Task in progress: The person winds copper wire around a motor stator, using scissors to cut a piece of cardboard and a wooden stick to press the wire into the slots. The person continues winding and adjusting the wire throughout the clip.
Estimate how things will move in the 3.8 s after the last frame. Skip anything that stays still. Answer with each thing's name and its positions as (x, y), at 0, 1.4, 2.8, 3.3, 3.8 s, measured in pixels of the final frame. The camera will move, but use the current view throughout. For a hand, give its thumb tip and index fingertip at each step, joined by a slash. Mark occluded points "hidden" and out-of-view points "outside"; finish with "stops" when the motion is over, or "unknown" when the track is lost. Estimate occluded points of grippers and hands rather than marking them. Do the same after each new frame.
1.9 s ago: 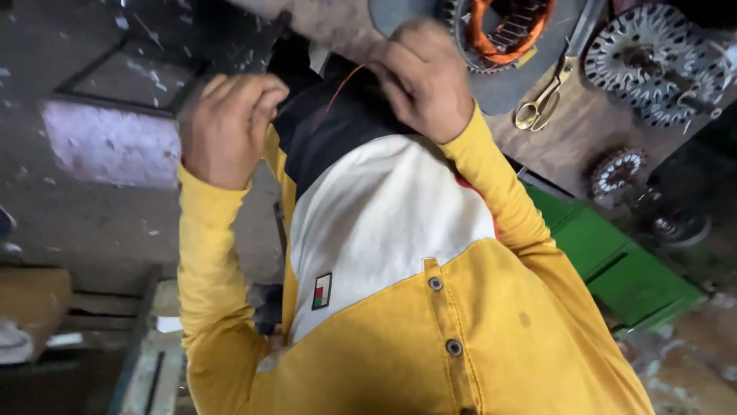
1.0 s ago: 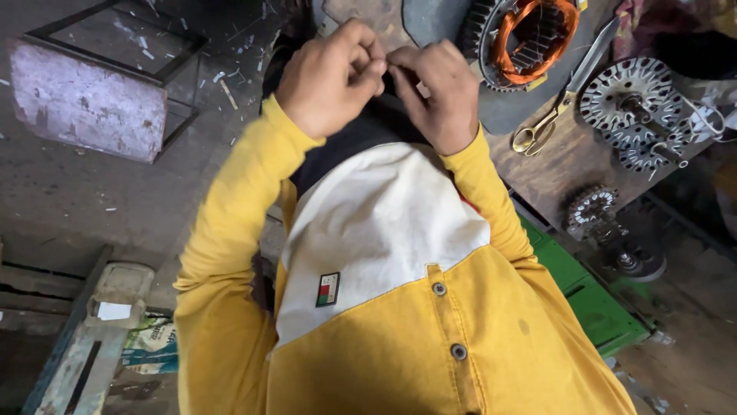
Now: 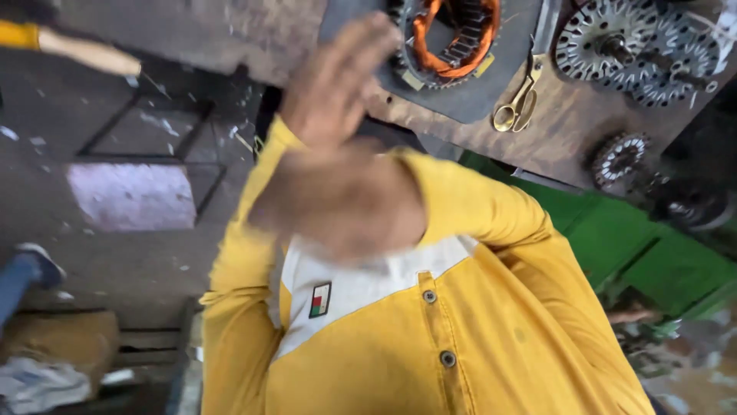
motor stator with copper windings: (451, 31) (451, 31) (451, 31) (451, 31) (463, 69)
left hand: (359, 79)/(367, 41) outside (197, 3)/outside (440, 102)/(456, 62) (431, 67)/(442, 46)
right hand: (310, 232)/(280, 229) (478, 82)/(493, 53) (436, 126)/(461, 94) (638, 66)/(620, 72) (460, 82)/(461, 68)

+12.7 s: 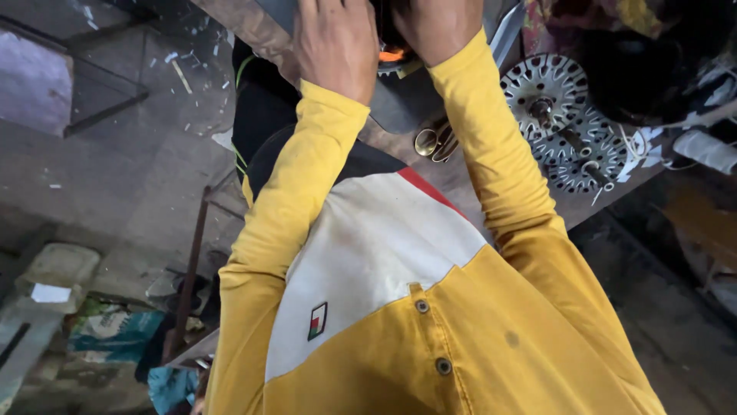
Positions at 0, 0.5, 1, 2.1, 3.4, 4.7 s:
motor stator with copper windings: hidden hidden (378, 25) (333, 11) (365, 2) (354, 6)

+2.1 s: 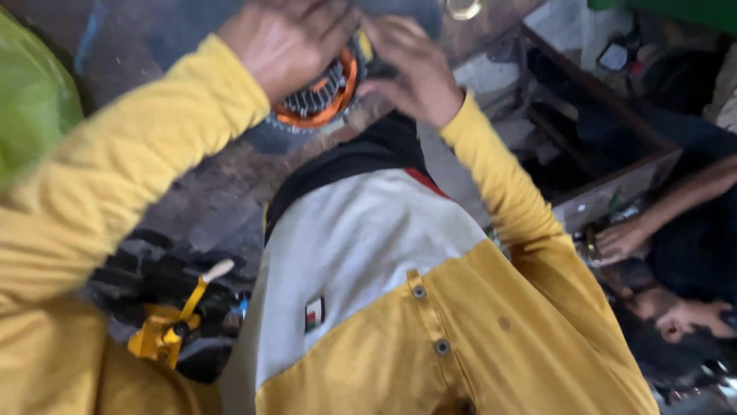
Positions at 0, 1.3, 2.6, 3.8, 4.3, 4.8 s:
motor stator with copper windings: (317, 88) (312, 53) (312, 74) (319, 82) stops
left hand: (335, 56)/(356, 14) (338, 103)/(328, 81) (344, 96)/(335, 70) (493, 342)/(495, 344) (474, 222)/(462, 190) outside
right hand: (359, 95)/(361, 16) (361, 108)/(340, 71) (366, 59)/(358, 17) (537, 113)/(507, 100) unknown

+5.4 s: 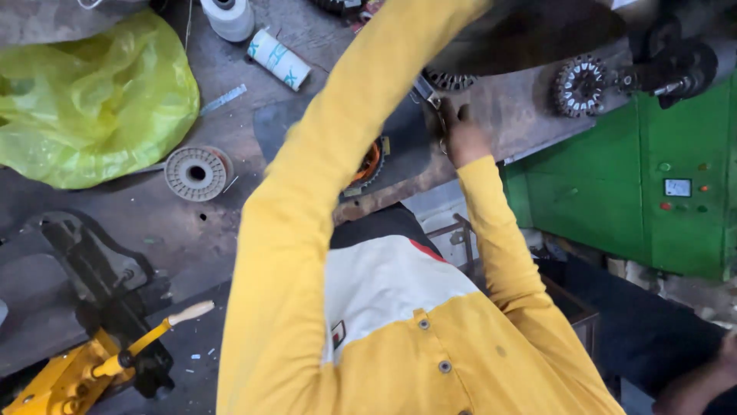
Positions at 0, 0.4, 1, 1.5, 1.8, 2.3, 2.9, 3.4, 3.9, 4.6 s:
brass-handled scissors: (435, 104) (444, 136) (469, 196) (421, 249) (400, 218) (394, 205) (388, 211) (386, 220) (386, 199) (384, 185)
glossy cardboard sheet: (536, 32) (501, 69) (466, 105) (462, 140) (459, 149) (455, 151) (442, 147) (431, 146) (451, 122) (463, 111)
right hand: (436, 116)/(435, 74) (439, 163)/(437, 133) (462, 217)/(457, 207) (446, 278)/(405, 270) (409, 244)/(381, 234) (395, 235)/(376, 221) (383, 238)/(372, 226) (371, 255)/(369, 236) (367, 226)/(364, 214) (373, 215)/(360, 206)

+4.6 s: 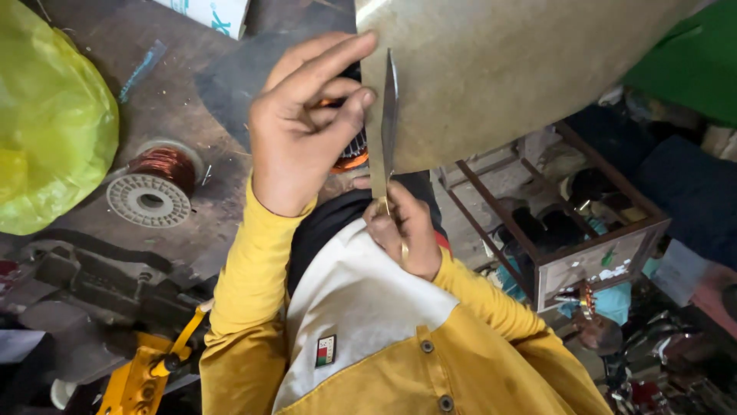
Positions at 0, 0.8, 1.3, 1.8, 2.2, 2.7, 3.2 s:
brass-handled scissors: (388, 167) (387, 179) (390, 148) (387, 142) (383, 125) (376, 88) (361, 28)
glossy cardboard sheet: (507, 67) (495, 67) (503, 40) (507, 19) outside outside outside
left hand: (364, 101)/(364, 45) (360, 105)/(354, 50) (359, 62)/outside (356, 64)/(348, 8) (351, 56)/outside outside (321, 6)/outside
right hand: (375, 217)/(362, 186) (377, 221)/(362, 179) (374, 195)/(362, 161) (370, 194)/(360, 155) (358, 184)/(353, 147) (354, 146)/(342, 109) (359, 104)/(341, 57)

